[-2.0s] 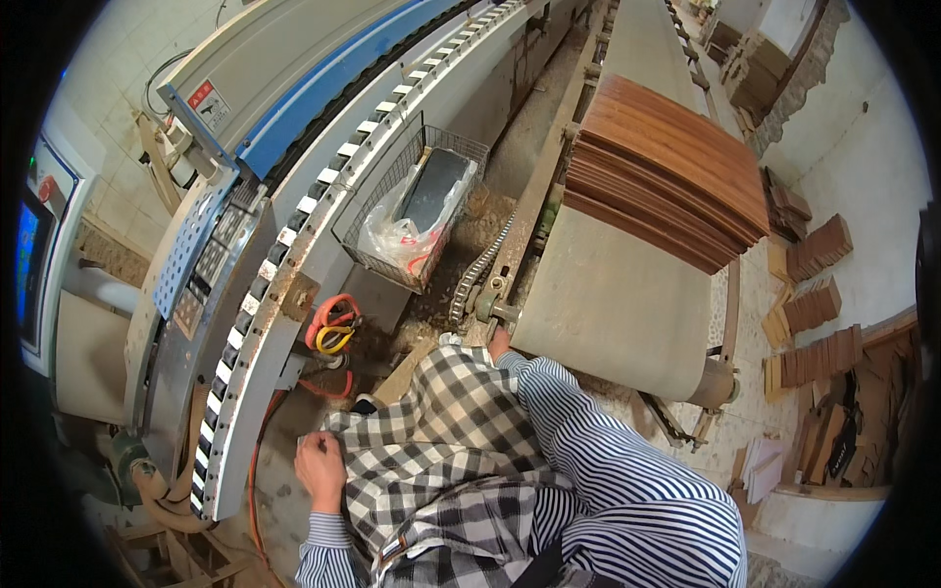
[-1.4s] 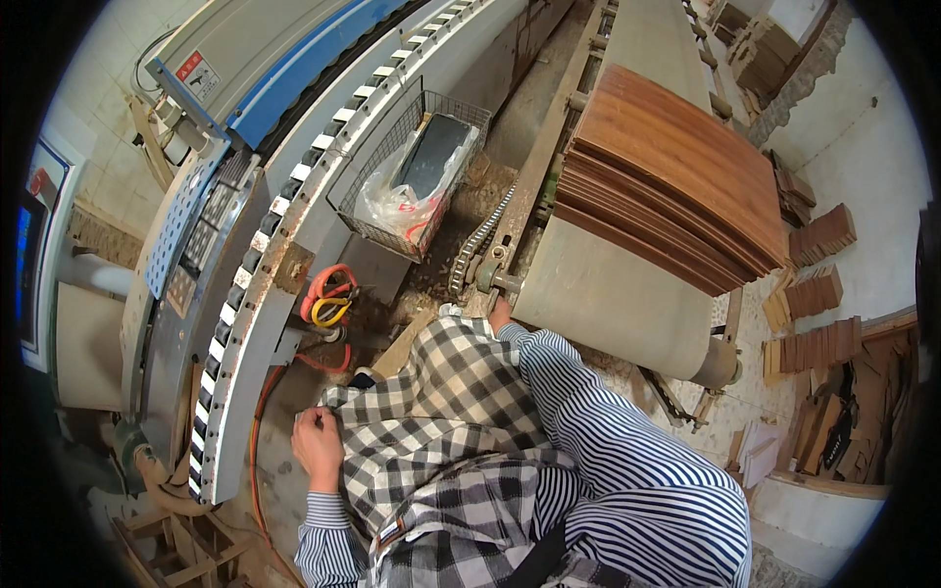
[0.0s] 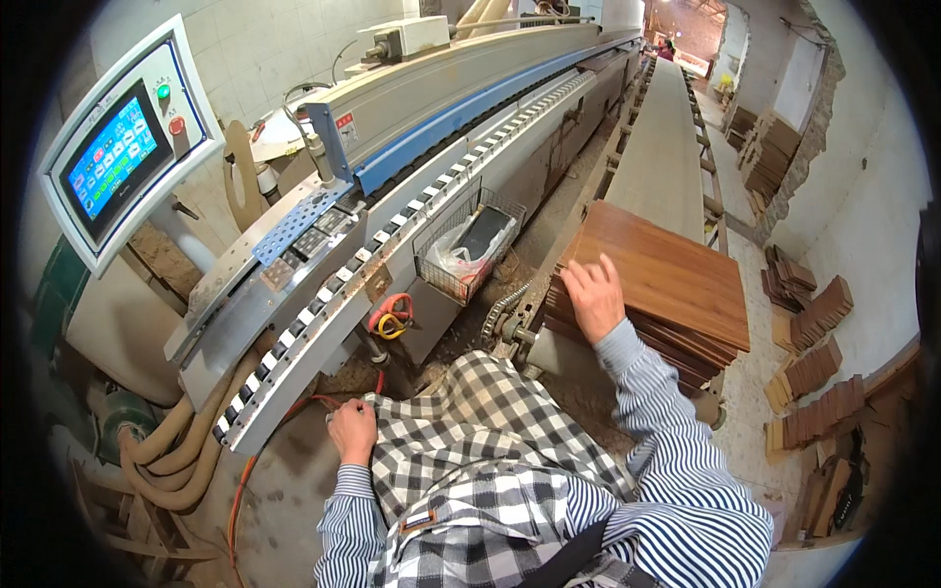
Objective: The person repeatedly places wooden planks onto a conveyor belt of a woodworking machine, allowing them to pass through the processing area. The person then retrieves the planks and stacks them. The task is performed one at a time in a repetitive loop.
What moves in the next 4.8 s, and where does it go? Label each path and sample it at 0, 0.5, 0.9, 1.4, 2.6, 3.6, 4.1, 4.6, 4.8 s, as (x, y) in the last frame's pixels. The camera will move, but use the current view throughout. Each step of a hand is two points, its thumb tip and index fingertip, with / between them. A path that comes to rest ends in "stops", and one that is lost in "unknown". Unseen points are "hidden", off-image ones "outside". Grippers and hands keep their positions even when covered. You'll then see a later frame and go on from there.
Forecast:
brown wooden plank: (662, 272) (650, 285) (543, 292) (271, 344) (297, 273) (415, 139) stops
brown wooden plank: hidden (646, 280) (646, 280) (646, 280) (646, 280) (650, 278) (652, 281) (603, 299) (474, 311)
left hand: (366, 405)/(363, 409) (365, 404)/(362, 407) (372, 402)/(370, 405) (370, 406)/(364, 407) (371, 406)/(369, 408) (366, 407)/(363, 410) (252, 404)/(251, 399) (251, 395)/(250, 398) (401, 449)/(396, 449)
right hand: (574, 288)/(566, 272) (677, 325)/(657, 331) (588, 338)/(581, 333) (344, 346)/(342, 356) (351, 285)/(350, 306) (569, 308)/(567, 293) (661, 310)/(650, 316) (610, 336)/(604, 335) (526, 353)/(515, 345)

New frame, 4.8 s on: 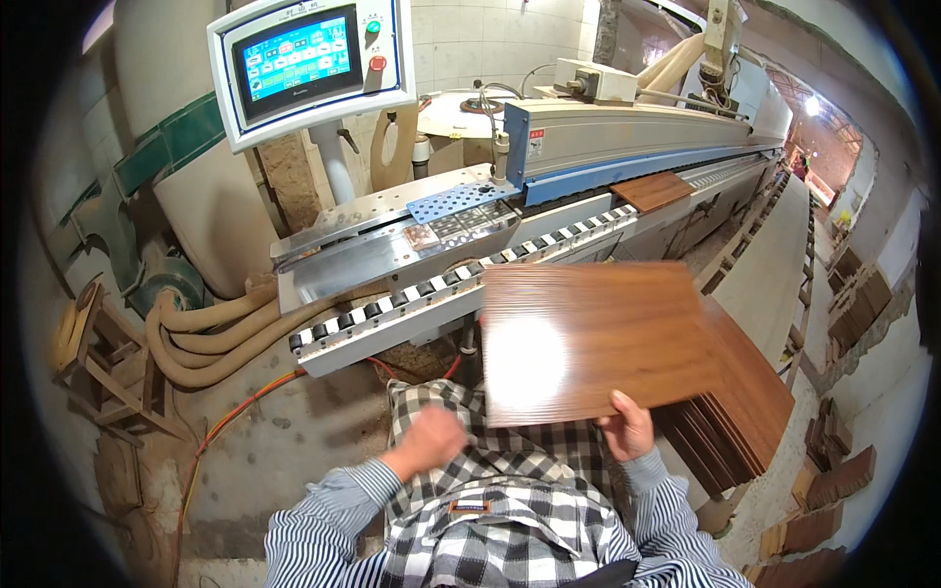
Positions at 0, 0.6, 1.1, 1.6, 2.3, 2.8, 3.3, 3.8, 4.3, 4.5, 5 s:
brown wooden plank: (595, 341) (410, 265) (435, 262) (458, 270) (508, 249) (590, 229) stops
brown wooden plank: (747, 385) (747, 385) (747, 385) (747, 385) (747, 385) (747, 385) (739, 369) (710, 385) (613, 353) (473, 330) (379, 273)
left hand: (460, 434)/(455, 433) (353, 359)/(331, 335) (337, 340)/(315, 316) (326, 339)/(312, 318) (377, 320)/(360, 297) (336, 312)/(327, 301) (328, 321)/(323, 315) (341, 321)/(333, 316) (387, 350)/(363, 314) (436, 414)/(412, 359) (348, 342)/(323, 313)
right hand: (615, 396)/(608, 386) (445, 318)/(434, 317) (537, 450)/(535, 434) (539, 448)/(537, 436) (539, 448)/(537, 436) (653, 350)/(654, 332) (659, 407)/(658, 398) (705, 414)/(694, 412) (651, 403)/(649, 396) (556, 368)/(553, 361) (495, 370)/(483, 358)

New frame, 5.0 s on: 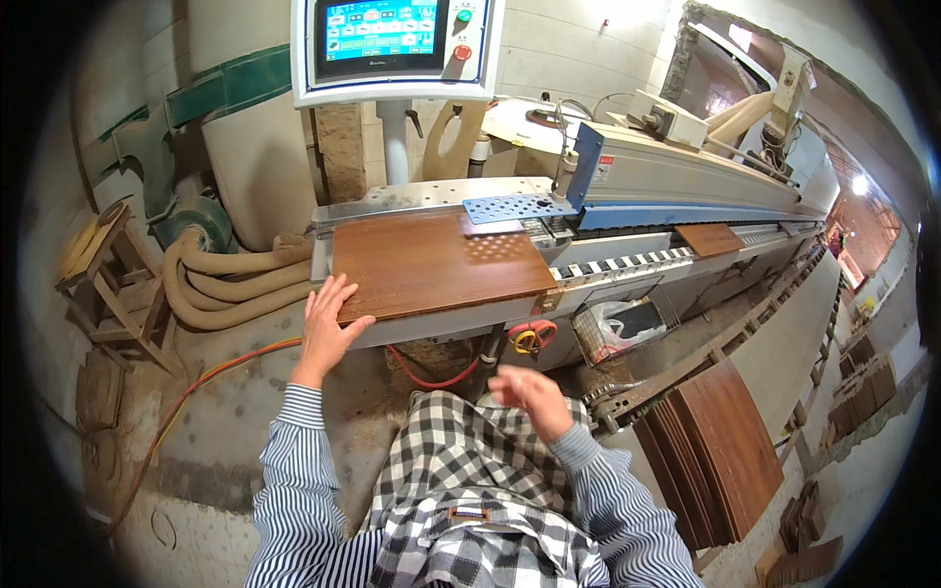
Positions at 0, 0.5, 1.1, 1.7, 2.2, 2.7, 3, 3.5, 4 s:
brown wooden plank: (438, 265) (458, 263) (500, 264) (525, 269) (763, 243) stops
brown wooden plank: (731, 441) (731, 441) (731, 441) (731, 441) (731, 438) (729, 429) (708, 436) (598, 363) (452, 278)
left hand: (371, 324)/(351, 290) (359, 322)/(336, 287) (364, 319)/(346, 284) (402, 314)/(382, 275) (447, 315)/(435, 274) (442, 313)/(434, 278) (442, 314)/(434, 279) (474, 407)/(465, 350) (375, 341)/(354, 308)
right hand: (513, 383)/(503, 369) (538, 464)/(541, 446) (538, 464)/(541, 447) (639, 417)/(643, 395) (672, 415)/(676, 396) (711, 453)/(697, 458) (717, 475)/(707, 474) (621, 427)/(618, 418) (519, 338)/(500, 331)

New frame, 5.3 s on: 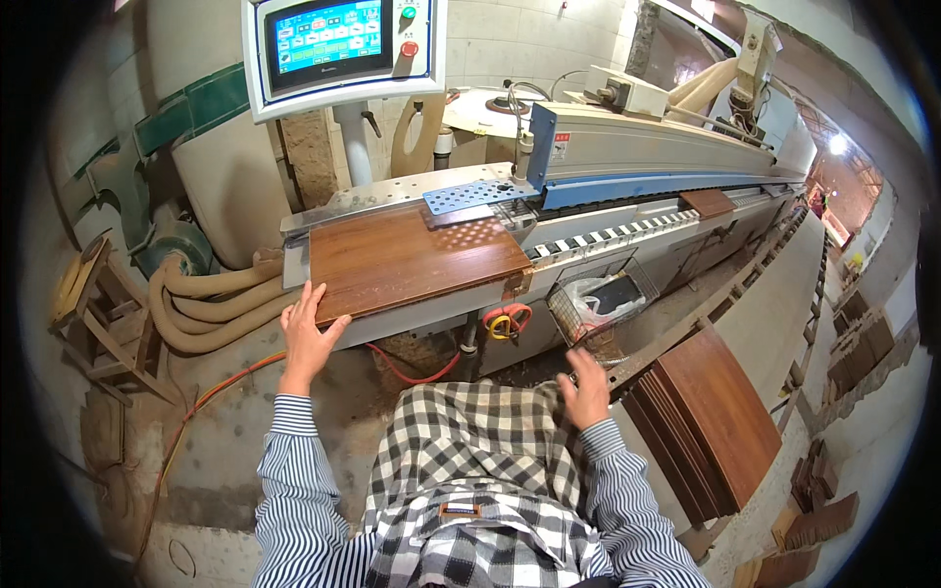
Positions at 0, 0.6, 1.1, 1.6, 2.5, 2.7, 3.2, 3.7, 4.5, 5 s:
brown wooden plank: (415, 259) (448, 256) (494, 244) (735, 199) stops
brown wooden plank: (720, 409) (720, 409) (720, 409) (718, 408) (696, 419) (648, 381) (432, 292) (414, 259) stops
left hand: (345, 320)/(320, 287) (348, 316)/(326, 280) (413, 300)/(395, 264) (410, 303)/(398, 271) (404, 306)/(396, 275) (407, 341)/(396, 305) (364, 375)/(337, 334) (344, 319)/(318, 287) (331, 322)/(312, 290) (332, 322)/(314, 290)
right hand: (560, 379)/(571, 354) (535, 421)/(549, 395) (619, 389)/(624, 369) (644, 396)/(653, 377) (699, 458)/(693, 457) (666, 440)/(663, 434) (481, 321)/(470, 321) (531, 439)/(537, 416) stops

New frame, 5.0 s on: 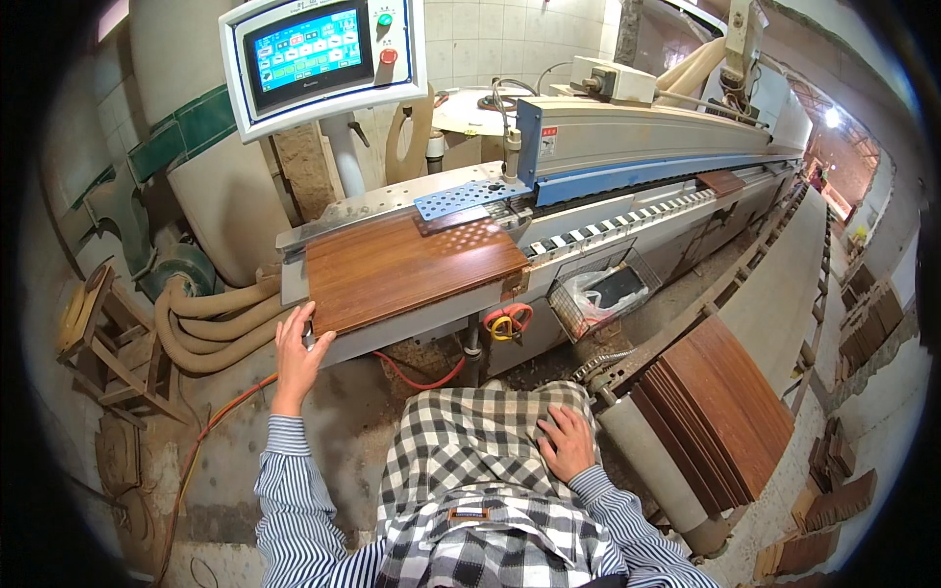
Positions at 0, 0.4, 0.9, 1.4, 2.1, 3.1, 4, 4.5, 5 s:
brown wooden plank: (412, 270) (454, 253) (711, 177) stops
brown wooden plank: (728, 397) (728, 397) (731, 400) (727, 404) (702, 412) (383, 273) (389, 267) (392, 269) (434, 259)
left hand: (331, 336)/(311, 306) (378, 319)/(358, 287) (407, 314)/(397, 282) (405, 314)/(396, 284) (404, 321)/(394, 288) (339, 337)/(315, 310) (324, 339)/(297, 309) (314, 342)/(295, 314) (361, 326)/(339, 294)
right hand: (542, 440)/(544, 423) (580, 418)/(580, 401) (660, 376)/(667, 356) (715, 426)/(698, 433) (713, 455)/(706, 453) (503, 370)/(493, 360) (548, 439)/(552, 416) stops

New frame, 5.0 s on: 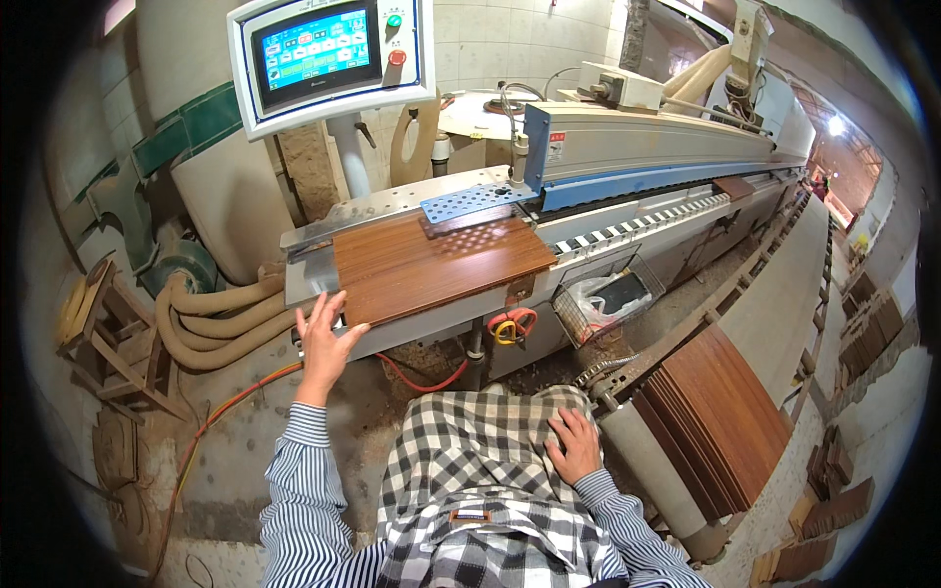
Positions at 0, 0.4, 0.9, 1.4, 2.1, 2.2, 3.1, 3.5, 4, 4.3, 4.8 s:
brown wooden plank: (441, 263) (694, 192) stops
brown wooden plank: (726, 407) (726, 407) (728, 410) (717, 420) (637, 382) (589, 367) (406, 272) (408, 271) (408, 273) (409, 272) (451, 262)
left hand: (364, 328)/(343, 296) (397, 318)/(391, 289) (392, 319)/(390, 295) (395, 320)/(391, 295) (417, 362)/(402, 319) (436, 394)/(416, 340) (346, 332)/(314, 302) (346, 333)/(311, 301) (332, 338)/(305, 307) (326, 341)/(304, 310) (378, 323)/(356, 290)
right hand: (550, 443)/(554, 421) (642, 382)/(645, 368) (652, 416)/(655, 404) (698, 432)/(681, 436) (670, 438)/(668, 431) (637, 417)/(634, 409) (537, 440)/(540, 420) (543, 445)/(544, 428) stops

